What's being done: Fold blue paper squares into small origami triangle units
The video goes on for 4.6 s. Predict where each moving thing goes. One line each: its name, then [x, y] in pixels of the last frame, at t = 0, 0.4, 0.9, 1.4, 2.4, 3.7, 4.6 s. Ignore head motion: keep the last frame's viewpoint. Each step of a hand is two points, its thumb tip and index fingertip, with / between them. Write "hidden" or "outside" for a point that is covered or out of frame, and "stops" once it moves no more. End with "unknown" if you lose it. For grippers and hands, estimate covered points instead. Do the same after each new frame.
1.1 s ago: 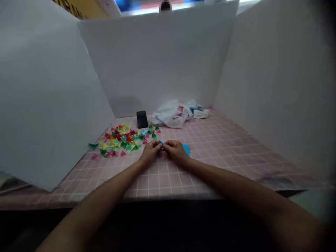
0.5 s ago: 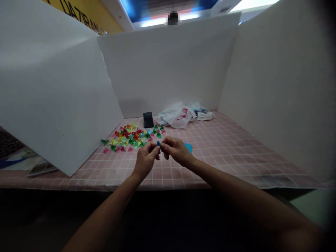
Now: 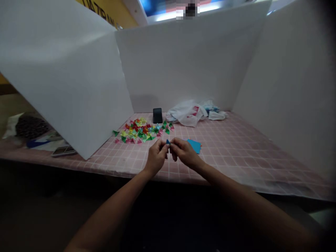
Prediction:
small blue folded origami unit: [168, 143] [171, 123] stops
left hand: [169, 145]/[167, 149] [171, 125]/[171, 128] [172, 122]/[171, 126] [172, 121]/[170, 123] [172, 121]/[169, 122] [172, 121]/[171, 123] [171, 122]/[169, 121]
right hand: [170, 145]/[172, 151] [173, 125]/[175, 130] [171, 125]/[174, 128] [172, 120]/[173, 125] stops

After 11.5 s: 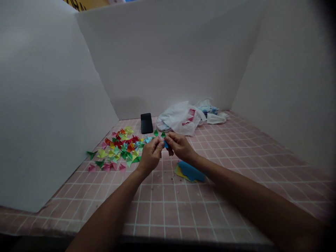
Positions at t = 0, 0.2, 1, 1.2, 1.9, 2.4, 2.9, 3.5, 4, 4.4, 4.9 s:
left hand: [164, 142]/[163, 150] [161, 139]/[159, 145] [162, 141]/[160, 141] [161, 140]/[162, 141] [161, 140]/[161, 144] [163, 141]/[161, 143] [163, 141]/[162, 142] [161, 142]/[159, 143] [161, 143]/[160, 143] [163, 143]/[161, 144] [162, 144]/[161, 146]
right hand: [164, 137]/[169, 146] [162, 141]/[165, 142] [163, 142]/[164, 140] [165, 142]/[164, 141] [166, 142]/[164, 145] stops

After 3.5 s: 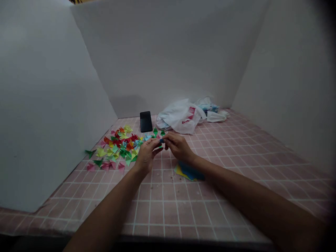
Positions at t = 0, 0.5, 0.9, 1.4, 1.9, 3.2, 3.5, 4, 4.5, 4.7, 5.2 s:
left hand: [160, 140]/[159, 141] [160, 141]/[159, 141] [162, 141]/[160, 143] [161, 142]/[160, 145] [160, 142]/[160, 144] [160, 143]/[159, 145] [162, 144]/[160, 146] [164, 142]/[161, 141] stops

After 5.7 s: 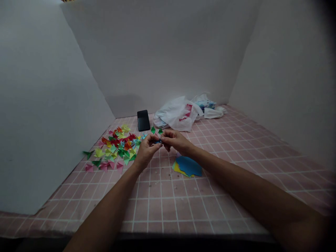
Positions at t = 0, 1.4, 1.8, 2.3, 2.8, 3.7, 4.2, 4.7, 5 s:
small blue folded origami unit: [160, 141] [156, 140] [158, 142] [157, 145] [156, 153] [154, 153] [154, 153] [154, 153] hidden
left hand: [163, 144]/[158, 140] [162, 142]/[158, 137] [161, 144]/[159, 139] [157, 144]/[158, 144] [154, 150]/[156, 149] [153, 145]/[154, 144] [139, 132]/[141, 132] [150, 136]/[152, 136] [159, 141]/[161, 141]
right hand: [159, 138]/[162, 141] [160, 140]/[158, 141] [161, 138]/[161, 141] [161, 140]/[160, 143] [163, 142]/[162, 144] [163, 141]/[162, 142] [174, 136]/[174, 137] [191, 165]/[189, 154] [191, 167]/[188, 157]

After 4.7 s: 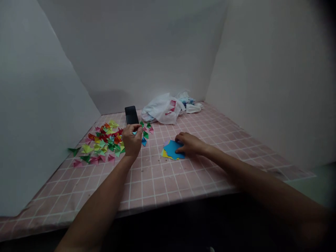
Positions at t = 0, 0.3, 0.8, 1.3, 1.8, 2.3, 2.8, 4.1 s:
blue paper square: [174, 149] [174, 149] [170, 148] [170, 146] [172, 138] [173, 141] [170, 141] [170, 141]
left hand: [140, 128]/[142, 128] [148, 132]/[150, 132] [156, 137]/[159, 138] [158, 139]/[160, 140] [155, 135]/[157, 134] [157, 137]/[159, 137] stops
right hand: [176, 152]/[175, 143] [177, 153]/[174, 145] [180, 158]/[179, 157] [184, 151]/[183, 154] [176, 138]/[179, 142] [179, 146]/[179, 151] [174, 154]/[175, 151] [173, 153]/[174, 155]

